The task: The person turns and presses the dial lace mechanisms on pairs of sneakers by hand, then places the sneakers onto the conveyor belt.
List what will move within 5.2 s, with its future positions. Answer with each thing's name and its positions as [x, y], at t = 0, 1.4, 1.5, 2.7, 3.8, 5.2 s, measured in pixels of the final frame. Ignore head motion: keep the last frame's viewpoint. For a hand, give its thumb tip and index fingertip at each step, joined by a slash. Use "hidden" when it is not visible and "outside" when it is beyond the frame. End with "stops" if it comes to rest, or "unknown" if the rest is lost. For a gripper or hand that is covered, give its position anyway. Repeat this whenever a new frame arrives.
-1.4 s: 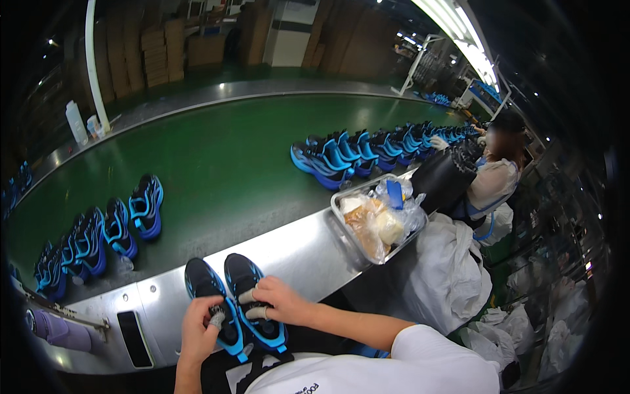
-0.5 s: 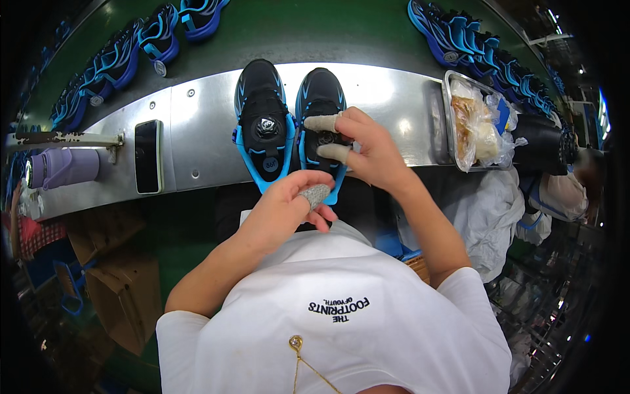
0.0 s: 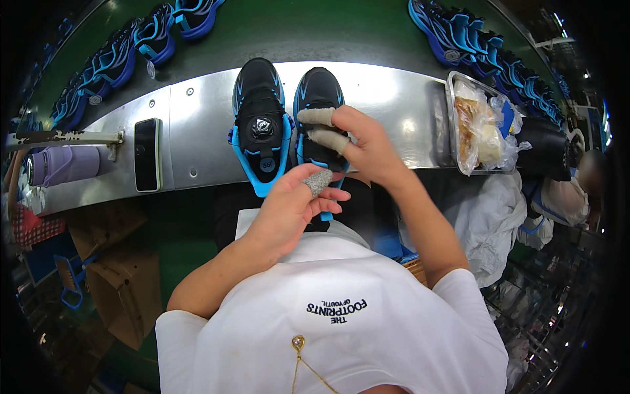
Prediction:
left hand: [321, 178]/[332, 173] [323, 171]/[335, 167] [323, 171]/[335, 167] [321, 172]/[334, 171] [308, 155]/[323, 133] [256, 138]/[268, 113]
right hand: [328, 142]/[313, 119] [328, 157]/[309, 122] [327, 155]/[310, 123] [325, 155]/[310, 124] [330, 163]/[335, 111] [329, 130]/[322, 109]

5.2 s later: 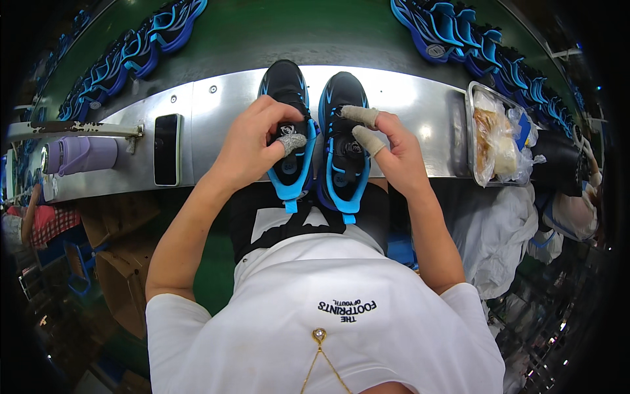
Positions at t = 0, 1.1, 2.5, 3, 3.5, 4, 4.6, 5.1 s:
left hand: [281, 141]/[294, 116] [295, 153]/[297, 119] [284, 140]/[295, 121] [279, 132]/[281, 119] [283, 145]/[286, 127] [282, 149]/[292, 124] [276, 151]/[289, 124] [282, 146]/[286, 108]
right hand: [355, 138]/[349, 116] [377, 121]/[367, 111] [365, 119]/[355, 108] [298, 156]/[290, 108] [302, 153]/[294, 110] [305, 153]/[297, 116] [294, 135]/[292, 106] [296, 129]/[290, 103]

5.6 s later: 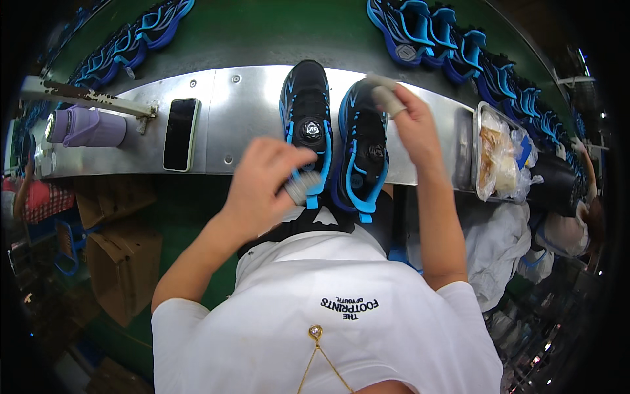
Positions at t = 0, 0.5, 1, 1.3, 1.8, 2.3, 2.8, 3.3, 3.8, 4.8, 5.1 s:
black and blue dial sneaker: [308, 128] [312, 76] outside stops
black and blue dial sneaker: [364, 146] [366, 102] outside stops
black and blue dial sneaker: [397, 33] [397, 33] [397, 33] [389, 26] [323, 116] [326, 120] [322, 117] [327, 119] stops
black and blue dial sneaker: [422, 32] [422, 32] [422, 32] [425, 35] [385, 117] [375, 130] [374, 125] [373, 126] [376, 127] [381, 127] [384, 128]
left hand: [303, 186]/[311, 154] [324, 129]/[338, 110] [307, 131]/[317, 111] [308, 150]/[318, 125] [287, 137]/[291, 120] [312, 116]/[334, 87] [296, 128]/[324, 114] [327, 125]/[334, 116] [325, 132]/[337, 115] [316, 130]/[336, 108] [318, 130]/[339, 107]
right hand: [372, 98]/[364, 83] [414, 125]/[404, 118] [408, 64]/[420, 37] [391, 58]/[403, 45] [352, 194]/[354, 166] [392, 119]/[393, 92] [389, 141]/[387, 116] [370, 141]/[373, 123] [379, 133]/[375, 116] [382, 141]/[377, 118] [380, 143]/[379, 114]

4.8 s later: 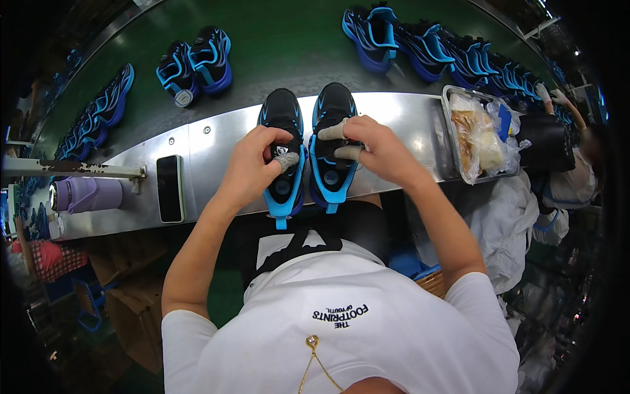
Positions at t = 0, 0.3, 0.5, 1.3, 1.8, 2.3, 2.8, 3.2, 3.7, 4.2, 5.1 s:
left hand: [275, 165]/[288, 139] [276, 164]/[290, 138] [275, 166]/[290, 139] [328, 189]/[335, 183] [333, 172]/[345, 164] [333, 171]/[344, 162] [334, 172]/[345, 165] [321, 192]/[332, 185] [281, 154]/[298, 133] [313, 133]/[326, 113] [278, 151]/[276, 129]
right hand: [337, 160]/[326, 139] [333, 162]/[325, 135] [332, 155]/[324, 124] [337, 158]/[325, 126] [337, 159]/[325, 123] [334, 157]/[326, 131] [334, 155]/[330, 125] [356, 132]/[354, 111] [358, 111]/[349, 97] [366, 100]/[351, 92] [328, 91]/[317, 79]

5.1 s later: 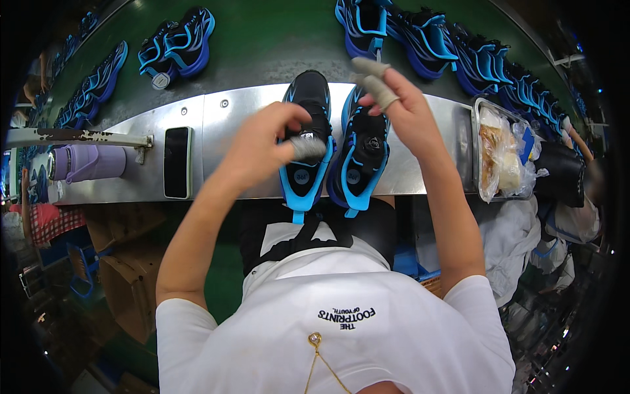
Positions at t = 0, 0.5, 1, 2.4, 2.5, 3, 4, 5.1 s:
black and blue dial sneaker: [306, 141] [307, 137] [312, 140] [310, 142] [310, 140] [305, 129] [211, 36] [211, 36]
black and blue dial sneaker: [361, 150] [361, 150] [361, 150] [361, 150] [361, 150] [354, 133] [258, 27] [258, 27]
black and blue dial sneaker: [361, 27] [361, 27] [361, 27] [361, 27] [361, 27] [361, 27] [325, 99] [330, 131]
black and blue dial sneaker: [422, 42] [422, 42] [422, 42] [422, 42] [422, 42] [422, 42] [388, 96] [381, 137]
left hand: [302, 140]/[302, 114] [312, 154]/[321, 133] [317, 153]/[323, 127] [315, 155]/[323, 132] [311, 157]/[319, 131] [330, 196]/[336, 175] [333, 137]/[332, 123] [323, 137]/[345, 122]
right hand: [368, 83]/[356, 66] [343, 96]/[330, 87] [365, 92]/[353, 85] [401, 112]/[389, 103] [401, 116]/[390, 106] [388, 133]/[378, 125] [391, 149]/[383, 129] [377, 147]/[370, 120]

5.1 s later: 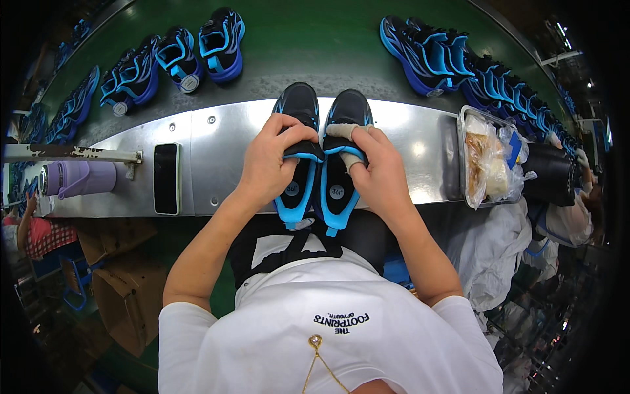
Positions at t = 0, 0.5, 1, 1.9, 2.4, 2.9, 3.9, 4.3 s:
black and blue dial sneaker: [296, 150] [305, 135] [309, 144] [314, 141] [322, 141] stops
black and blue dial sneaker: [345, 156] [368, 144] [381, 159] [382, 156] [383, 156] [376, 148] [377, 152] [382, 152]
left hand: [290, 157]/[312, 139] [298, 172]/[307, 139] [290, 157]/[301, 143] [293, 165]/[310, 141] [339, 211]/[340, 201] [360, 185]/[367, 180] [361, 186]/[369, 181] [354, 191]/[358, 185]
right hand: [347, 164]/[338, 136] [329, 186]/[332, 168] [337, 173]/[338, 156] [337, 174]/[332, 153] [344, 180]/[339, 161] [364, 171]/[354, 138] [360, 171]/[352, 142] [362, 169]/[357, 137]

